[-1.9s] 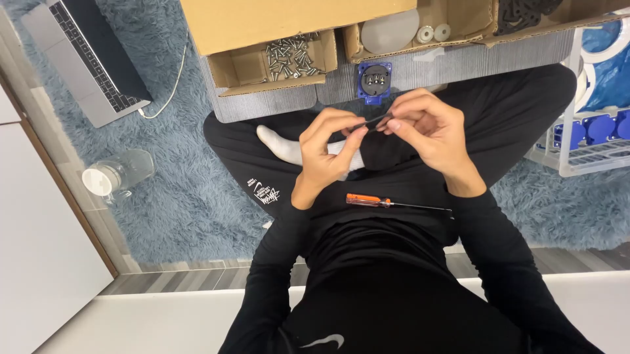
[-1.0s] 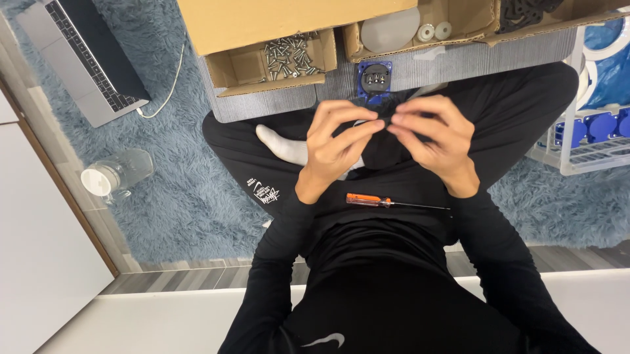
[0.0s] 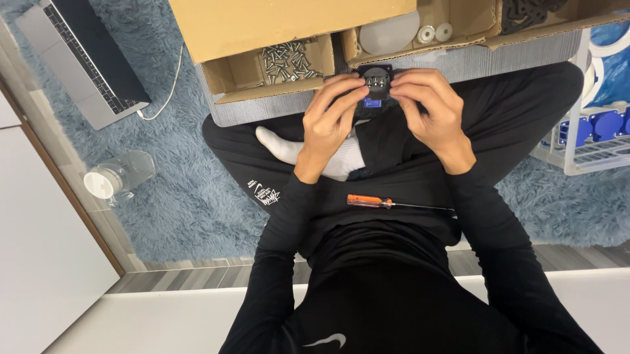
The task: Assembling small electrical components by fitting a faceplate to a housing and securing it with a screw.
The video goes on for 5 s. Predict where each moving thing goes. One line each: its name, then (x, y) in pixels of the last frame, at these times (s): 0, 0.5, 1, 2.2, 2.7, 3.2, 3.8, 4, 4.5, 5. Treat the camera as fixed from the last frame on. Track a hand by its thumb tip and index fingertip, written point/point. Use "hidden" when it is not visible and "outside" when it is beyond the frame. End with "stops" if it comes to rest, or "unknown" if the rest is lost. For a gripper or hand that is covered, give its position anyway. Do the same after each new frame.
black rubber gasket: (376, 81) (377, 84) (376, 85) (355, 105) (355, 133) (353, 142) (352, 149) hidden hidden hidden
blue socket faceplate: (375, 85) (376, 87) (376, 89) (357, 110) (357, 138) (351, 147) (347, 156) (360, 161) (368, 167) (365, 177)
white plastic housing: hidden hidden hidden hidden hidden hidden (412, 131) (394, 142) (393, 146) (385, 158)
left hand: (357, 90)/(370, 87) (360, 95)/(371, 91) (360, 107)/(364, 102) (370, 119)/(347, 87) (373, 150)/(339, 121) (369, 158)/(347, 117) (360, 172)/(338, 129) (369, 176)/(349, 131) (375, 179)/(364, 140) (379, 204)/(369, 157)
right hand: (392, 87)/(390, 86) (388, 86)/(385, 84) (391, 97)/(392, 99) (462, 9)/(475, 18) unknown

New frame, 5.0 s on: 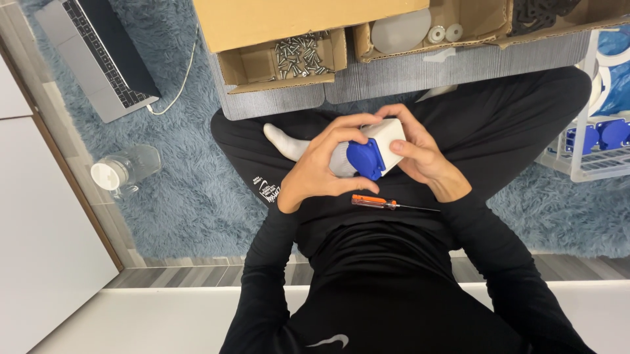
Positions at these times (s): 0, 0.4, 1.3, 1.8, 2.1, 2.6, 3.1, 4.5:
blue socket faceplate: (365, 159) (362, 171) (360, 142) (356, 144) (342, 142) (333, 140) (330, 140) (353, 151)
white plastic housing: (386, 144) (377, 152) (361, 119) (362, 122) (352, 122) (351, 121) (347, 119) (352, 127)
left hand: (378, 188)/(370, 139) (379, 197)/(380, 125) (383, 157)/(356, 101) (369, 166)/(356, 105) (354, 153)/(343, 108) (338, 145)/(340, 107) (331, 142)/(337, 104) (375, 165)/(345, 109)
right hand: (394, 142)/(376, 111) (385, 146)/(375, 124) (369, 155)/(374, 109) (463, 47)/(468, 11) outside outside (460, 5)/outside (381, 132)/(381, 120)

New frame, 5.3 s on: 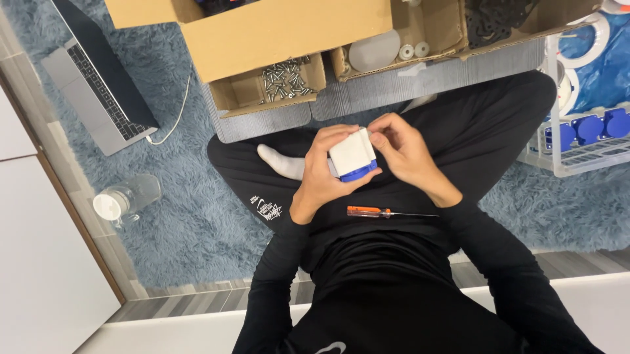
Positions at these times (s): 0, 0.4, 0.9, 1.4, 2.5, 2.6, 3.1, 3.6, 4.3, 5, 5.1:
blue socket faceplate: (358, 172) (361, 184) (351, 177) (359, 179) (363, 126) (365, 123) (360, 112) (347, 106) stops
white plastic housing: (351, 152) (357, 162) (346, 153) (356, 159) (356, 111) (356, 108) (347, 111) (328, 110) stops
orange-handled screwdriver: (382, 212) (382, 212) (382, 212) (382, 212) (370, 211) (369, 210) (403, 183) (471, 135) (326, 79) (389, 92) (412, 96)
small silver screw: hidden hidden hidden hidden hidden hidden hidden hidden hidden (272, 79) (287, 85)
left hand: (377, 168)/(349, 133) (378, 180)/(355, 140) (372, 183)/(342, 133) (374, 175)/(354, 136) (377, 135)/(353, 96) (379, 131)/(353, 94) (372, 123)/(338, 84) (367, 122)/(333, 90) (357, 145)/(331, 120) (342, 158)/(331, 139) (329, 154)/(318, 134)
right hand: (370, 134)/(367, 132) (381, 126)/(385, 157) (368, 149)/(364, 137) (378, 122)/(381, 151) (367, 216)/(369, 204) (368, 215)/(369, 203) (405, 194)/(396, 174) (508, 131)/(514, 101) (342, 81)/(367, 69) (427, 77)/(463, 71) (456, 77)/(494, 70)

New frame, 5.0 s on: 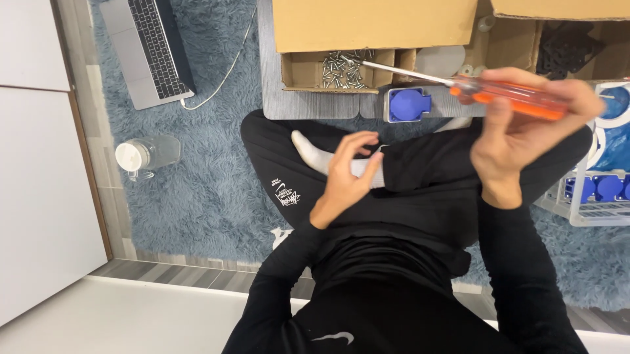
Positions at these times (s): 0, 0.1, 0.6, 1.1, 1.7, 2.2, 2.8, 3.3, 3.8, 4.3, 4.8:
white plastic housing: (389, 104) (389, 104) (389, 104) (389, 104) (389, 104) (389, 104) (403, 117) stops
orange-handled screwdriver: (480, 89) (498, 99) (496, 97) (509, 103) (516, 110) (524, 111) (535, 102) (513, 98) (495, 100) (505, 104) (493, 104)
small silver screw: (355, 61) (365, 71) (364, 76) (360, 93) (366, 109) (373, 118) (432, 116) (438, 112) (433, 115) stops
left hand: (380, 158)/(375, 136) (369, 150)/(365, 128) (348, 115)/(338, 95) (366, 110)/(358, 80) (368, 116)/(365, 103) (375, 124)/(374, 114) (419, 131)/(410, 100) (416, 123)/(412, 99) stops
right hand: (502, 90)/(544, 88) (528, 95)/(572, 93) (524, 90)/(560, 87) (546, 96)/(582, 89) (559, 103)/(590, 91) (545, 118)/(620, 75) (512, 113)/outside (496, 121)/(566, 49) (463, 102)/(518, 51) (494, 119)/(498, 65) (452, 111)/(489, 69)

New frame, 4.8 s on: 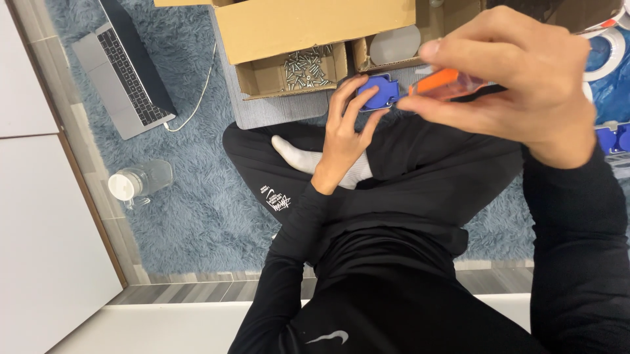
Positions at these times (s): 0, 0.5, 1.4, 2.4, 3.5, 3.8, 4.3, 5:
orange-handled screwdriver: (426, 87) (429, 82) (440, 89) (435, 81) (431, 89) (423, 89) (421, 91) (414, 93)
right hand: (406, 95)/(428, 48) (442, 98)/(430, 40) (389, 91)/(449, 35) (392, 71)/(450, 29) (389, 94)/(438, 41) (448, 104)/(424, 52) (395, 86)/(418, 43) (417, 110)/(415, 58)

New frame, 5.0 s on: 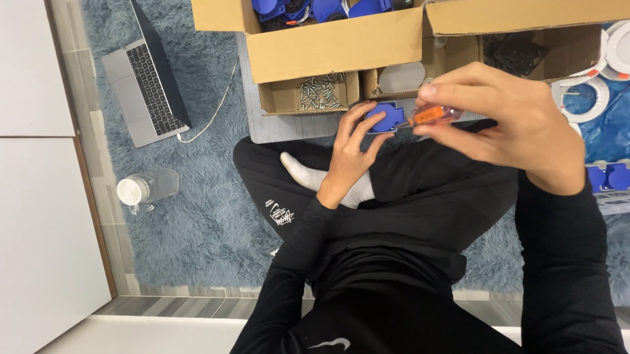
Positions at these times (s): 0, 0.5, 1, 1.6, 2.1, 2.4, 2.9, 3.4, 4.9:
white plastic housing: (380, 133) (380, 132) (380, 134) (380, 133) (381, 132) (381, 135) (375, 138) (367, 108) (364, 119)
orange-handled screwdriver: (423, 118) (425, 118) (420, 120) (423, 119) (423, 109) (378, 87) (368, 85) (403, 101) (469, 129)
small silver screw: hidden hidden hidden hidden hidden hidden hidden (320, 94) (336, 139)
left hand: (391, 134)/(383, 113) (390, 134)/(383, 115) (391, 135)/(383, 115) (390, 134)/(381, 115) (387, 134)/(383, 115) (381, 140)/(382, 117) (394, 138)/(377, 118) (391, 135)/(384, 126) (335, 144)/(332, 134)
right hand: (425, 134)/(426, 88) (428, 135)/(417, 92) (411, 134)/(426, 88) (409, 108)/(447, 83) (439, 106)/(495, 91) (382, 94)/(411, 75) (368, 93)/(391, 77) (411, 107)/(450, 97) (487, 129)/(530, 110)

